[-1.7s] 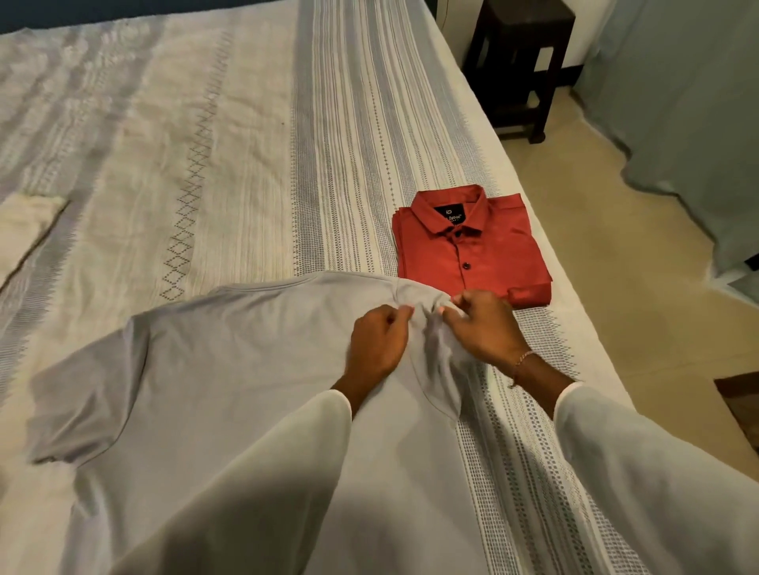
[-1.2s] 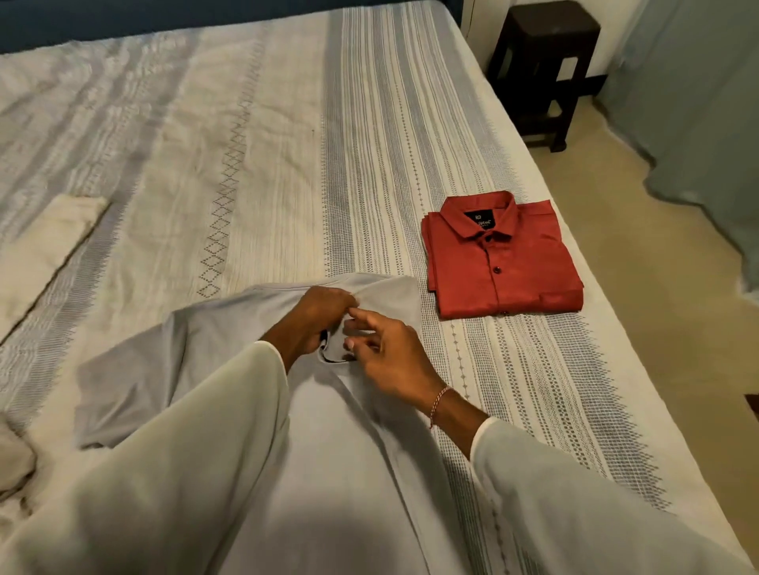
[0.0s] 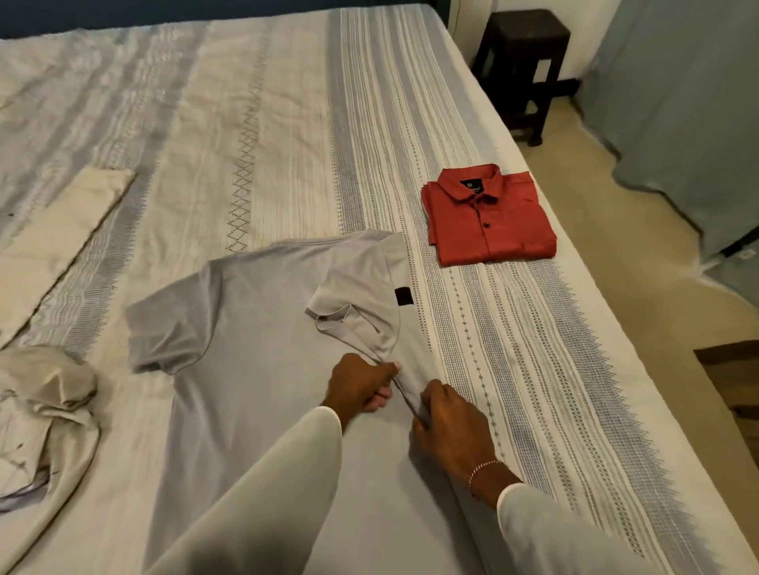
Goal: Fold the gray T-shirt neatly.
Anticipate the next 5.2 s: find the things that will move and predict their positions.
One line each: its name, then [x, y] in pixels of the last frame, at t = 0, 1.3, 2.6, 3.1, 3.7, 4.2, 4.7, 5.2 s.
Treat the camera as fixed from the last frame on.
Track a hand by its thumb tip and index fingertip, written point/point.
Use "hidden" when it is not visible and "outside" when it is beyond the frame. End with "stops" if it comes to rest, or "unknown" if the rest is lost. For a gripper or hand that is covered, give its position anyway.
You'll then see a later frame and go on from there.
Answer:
gray T-shirt: [296, 397] [290, 469] [277, 515] [277, 509] [284, 492] [276, 487] [286, 454] [287, 432]
left hand: [401, 366]/[387, 388] [403, 505]/[411, 503] outside outside outside outside [388, 421]/[386, 434] [369, 382]/[367, 392]
right hand: [413, 412]/[424, 397] outside outside outside outside outside [361, 478]/[381, 461] [373, 440]/[382, 442]

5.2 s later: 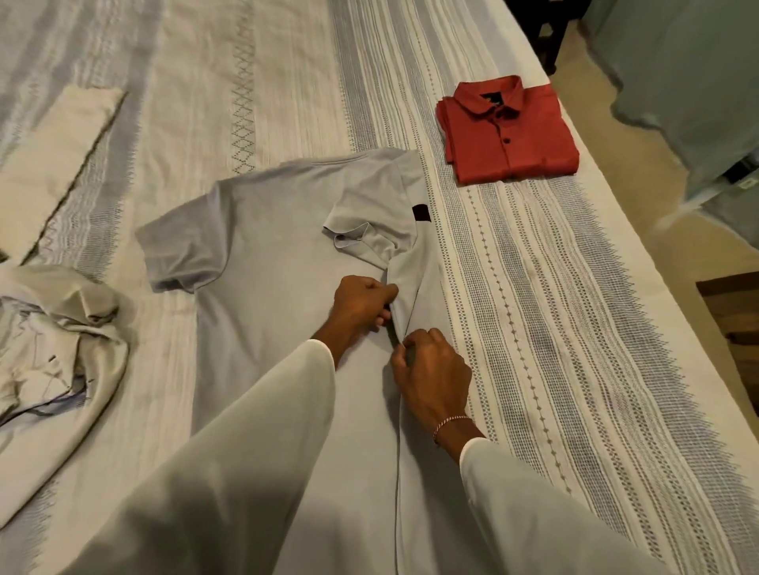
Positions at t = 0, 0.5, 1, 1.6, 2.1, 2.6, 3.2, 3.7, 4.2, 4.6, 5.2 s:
gray T-shirt: [314, 338] [314, 326] [321, 309] [318, 301] [304, 297] [320, 299] [325, 286] [322, 280] [310, 280] [305, 289] [304, 291]
left hand: [392, 291]/[390, 302] [372, 290]/[370, 304] [358, 208]/[330, 221] [329, 172]/[316, 203] [317, 170]/[300, 179] [360, 157]/[355, 150] [418, 133]/[403, 147] [397, 140]/[379, 147] [355, 170]/[347, 171] [343, 170]/[314, 187] [288, 195]/[281, 198]
right hand: [399, 343]/[407, 345] [370, 344]/[385, 350] [370, 264]/[391, 240] [355, 263]/[370, 246] [324, 241]/[329, 240] [404, 203]/[418, 199] [409, 196]/[415, 205] [389, 196]/[402, 191] [314, 233]/[317, 231] [309, 267]/[322, 248] [317, 247]/[317, 249]

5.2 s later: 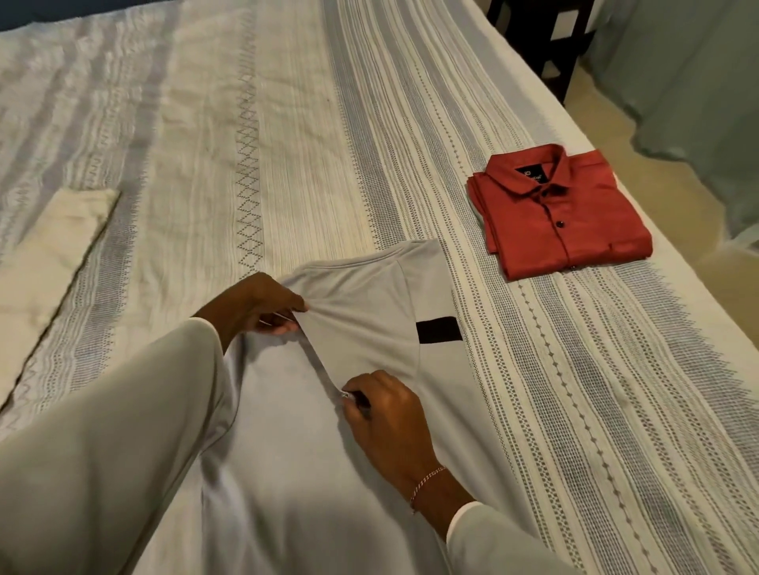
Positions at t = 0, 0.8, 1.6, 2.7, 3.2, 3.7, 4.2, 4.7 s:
gray T-shirt: [334, 451] [358, 442] [358, 449] [360, 452] [354, 479] [368, 556] outside outside
left hand: [305, 315]/[297, 319] [439, 278]/[437, 277] [374, 296]/[357, 314] [372, 306]/[347, 310] [414, 484]/[396, 492] outside outside outside
right hand: [347, 395]/[348, 396] [453, 367]/[460, 374] [390, 439]/[423, 424] [408, 482]/[435, 473] outside/[437, 570] outside outside outside

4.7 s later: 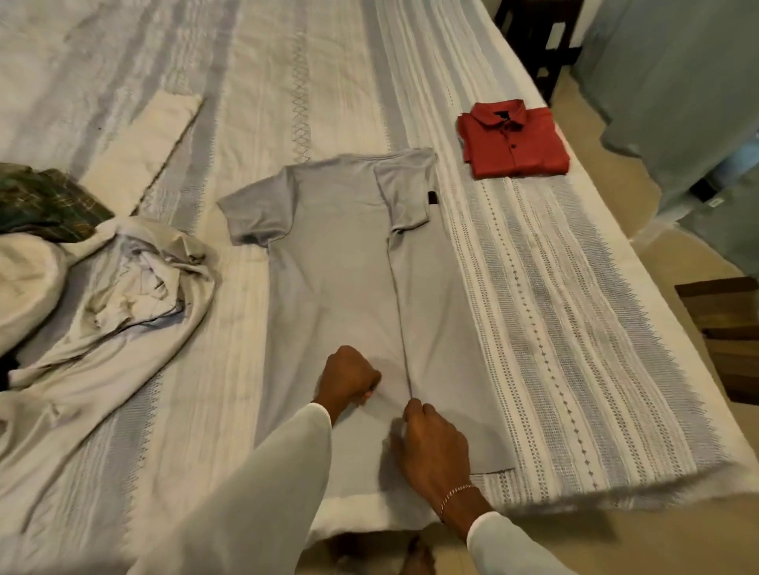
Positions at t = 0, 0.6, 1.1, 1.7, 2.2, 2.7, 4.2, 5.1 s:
gray T-shirt: [365, 296] [355, 293] [355, 292] [393, 290] [399, 290] [397, 288] [368, 241] [386, 250]
left hand: [374, 380]/[369, 385] [272, 362]/[261, 374] [273, 329]/[266, 334] [353, 282]/[338, 262] [384, 285]/[364, 267] [341, 293]/[336, 279] [323, 161]/[328, 157] [321, 177]/[310, 170]
right hand: [385, 423]/[401, 405] [231, 449]/[252, 431] [247, 448]/[256, 445] [380, 425]/[384, 425] [408, 436]/[414, 425] [350, 378]/[361, 388] [352, 192]/[376, 185] [393, 197]/[401, 185]

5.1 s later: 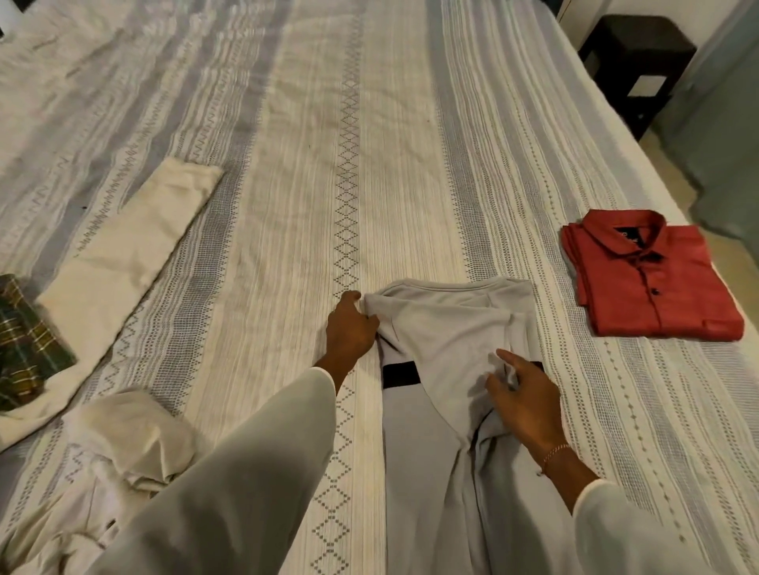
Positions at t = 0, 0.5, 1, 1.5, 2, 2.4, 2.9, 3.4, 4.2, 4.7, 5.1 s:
gray T-shirt: [474, 468] [473, 471] [475, 468] [476, 459] [477, 470] [483, 483] [485, 512] [500, 553] outside outside outside
left hand: [377, 317]/[362, 300] [380, 293]/[370, 288] [399, 287]/[389, 281] [397, 325]/[403, 308] [446, 368]/[418, 325] [442, 368]/[418, 327] [447, 479]/[455, 469] [481, 511]/[480, 500] outside outside outside
right hand: [489, 377]/[498, 352] [438, 311]/[438, 303] [434, 318]/[466, 318] [490, 346]/[505, 335] [475, 367]/[510, 382] [509, 384]/[520, 385] [448, 566]/[466, 572] outside outside outside outside

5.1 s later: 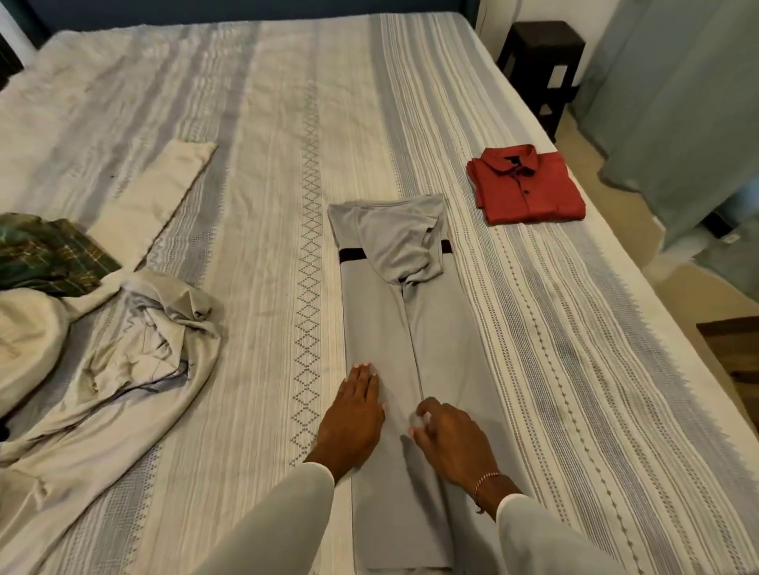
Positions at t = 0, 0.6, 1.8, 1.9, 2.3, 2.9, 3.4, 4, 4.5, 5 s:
gray T-shirt: [412, 350] [407, 319] [401, 294] [400, 294] [402, 301] [403, 317] [414, 352] [426, 370] [431, 396] [426, 365]
left hand: [384, 399]/[371, 366] [378, 289]/[367, 264] [381, 249]/[366, 222] [353, 225]/[360, 230] [355, 229]/[352, 234] [372, 266]/[367, 257] [379, 406]/[374, 394] [409, 561]/[376, 563] outside [371, 447]/[372, 456]
right hand: [405, 423]/[416, 409] [418, 269]/[427, 269] [392, 214]/[400, 192] [361, 238]/[365, 218] [353, 281]/[366, 266] [400, 279]/[400, 273] [468, 418]/[482, 391] [512, 540]/[521, 539] [530, 567]/[542, 525] [520, 403]/[505, 418]

